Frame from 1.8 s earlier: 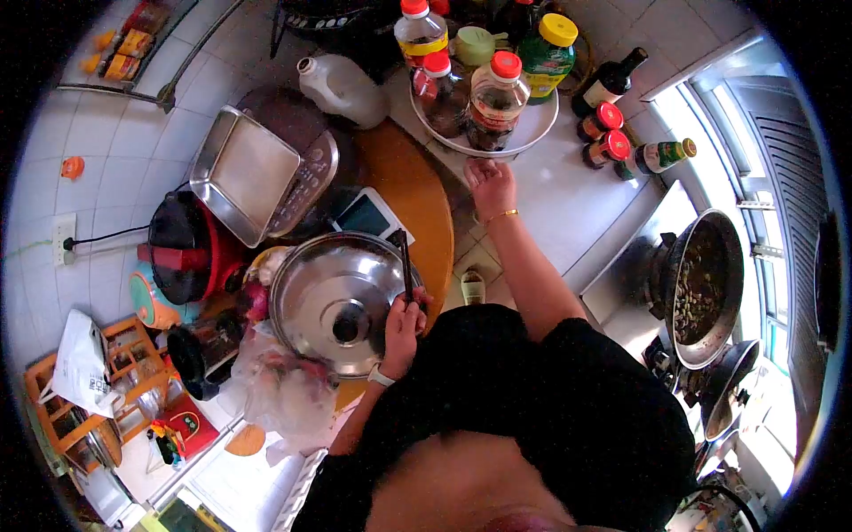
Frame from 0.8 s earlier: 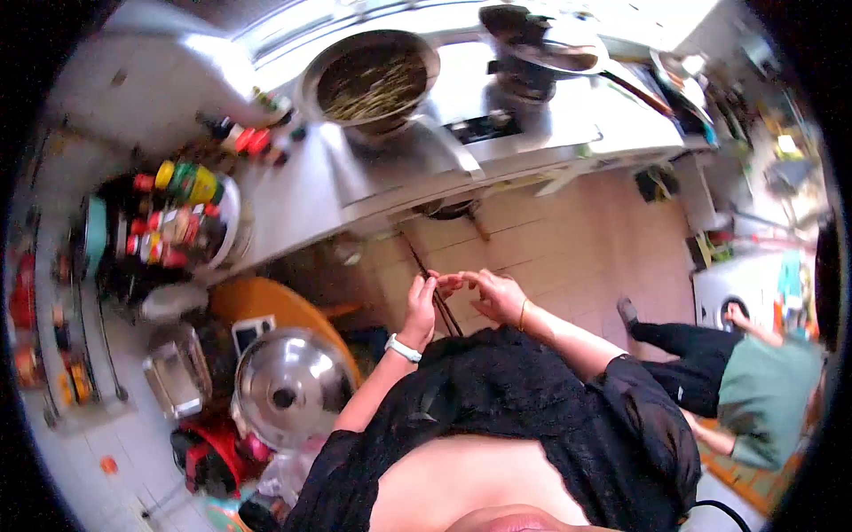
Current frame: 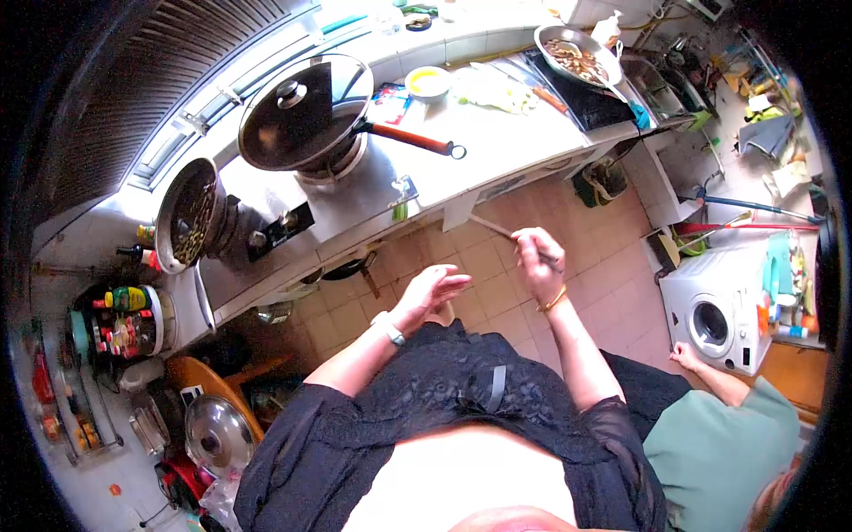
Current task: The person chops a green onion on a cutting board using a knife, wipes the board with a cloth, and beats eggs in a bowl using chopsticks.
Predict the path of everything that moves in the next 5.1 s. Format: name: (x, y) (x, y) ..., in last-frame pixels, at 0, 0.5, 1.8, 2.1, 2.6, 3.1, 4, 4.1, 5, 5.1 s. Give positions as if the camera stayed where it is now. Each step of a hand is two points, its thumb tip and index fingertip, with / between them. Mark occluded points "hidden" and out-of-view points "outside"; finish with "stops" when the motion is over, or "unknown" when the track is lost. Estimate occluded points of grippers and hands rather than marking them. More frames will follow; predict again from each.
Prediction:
pair of dark chopsticks: (511, 237) (496, 85) (458, 56) (469, 66) (475, 86) (473, 83) (470, 76) (476, 90) (477, 88) (468, 77)
small white bowl of eggs: (427, 84) (427, 84) (432, 85) (444, 99) (453, 123) stops
left hand: (444, 269)/(458, 270) (451, 167)/(455, 167) (439, 100)/(422, 102) (451, 112)/(435, 118) (463, 136)/(445, 140) (470, 129)/(442, 135) (452, 135)/(437, 138) (444, 144)/(442, 146) (455, 129)/(445, 139) (455, 131)/(446, 140)
right hand: (524, 239)/(518, 238) (507, 83)/(501, 83) (457, 45)/(456, 52) (465, 54)/(466, 61) (468, 79)/(468, 86) (468, 76)/(469, 85) (468, 73)/(469, 82) (470, 76)/(472, 85) (469, 73)/(468, 81) (468, 72)/(466, 79)

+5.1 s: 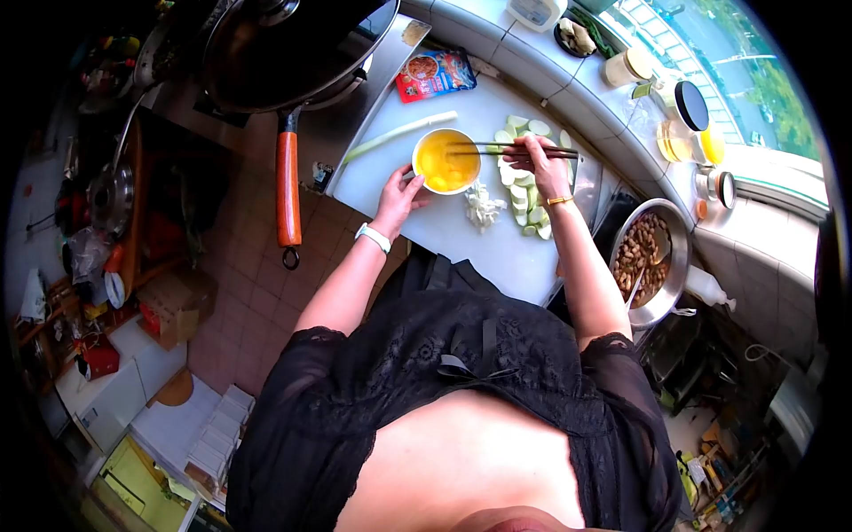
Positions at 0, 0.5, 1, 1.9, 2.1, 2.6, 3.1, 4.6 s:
pair of dark chopsticks: (511, 149) (494, 169) (507, 162) (507, 165) (512, 158) (499, 172) (515, 158) (502, 174)
right hand: (517, 145)/(507, 147) (513, 150)/(500, 155) (509, 157)/(498, 161) (519, 151)/(507, 156) (514, 151)/(502, 157) (502, 158)/(493, 163) (513, 155)/(501, 159) (502, 157)/(493, 160)

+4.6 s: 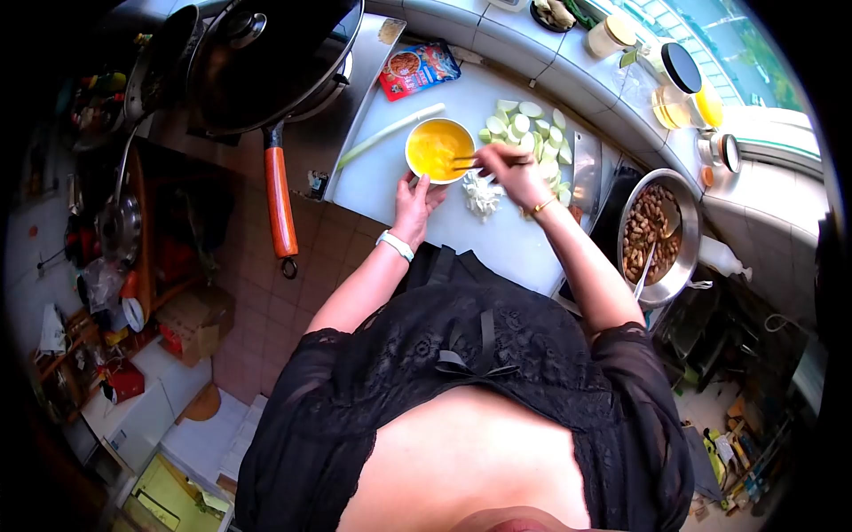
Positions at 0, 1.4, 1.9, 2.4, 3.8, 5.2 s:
pair of dark chopsticks: (493, 161) (496, 148) (492, 162) (505, 144) (499, 161) (502, 137)

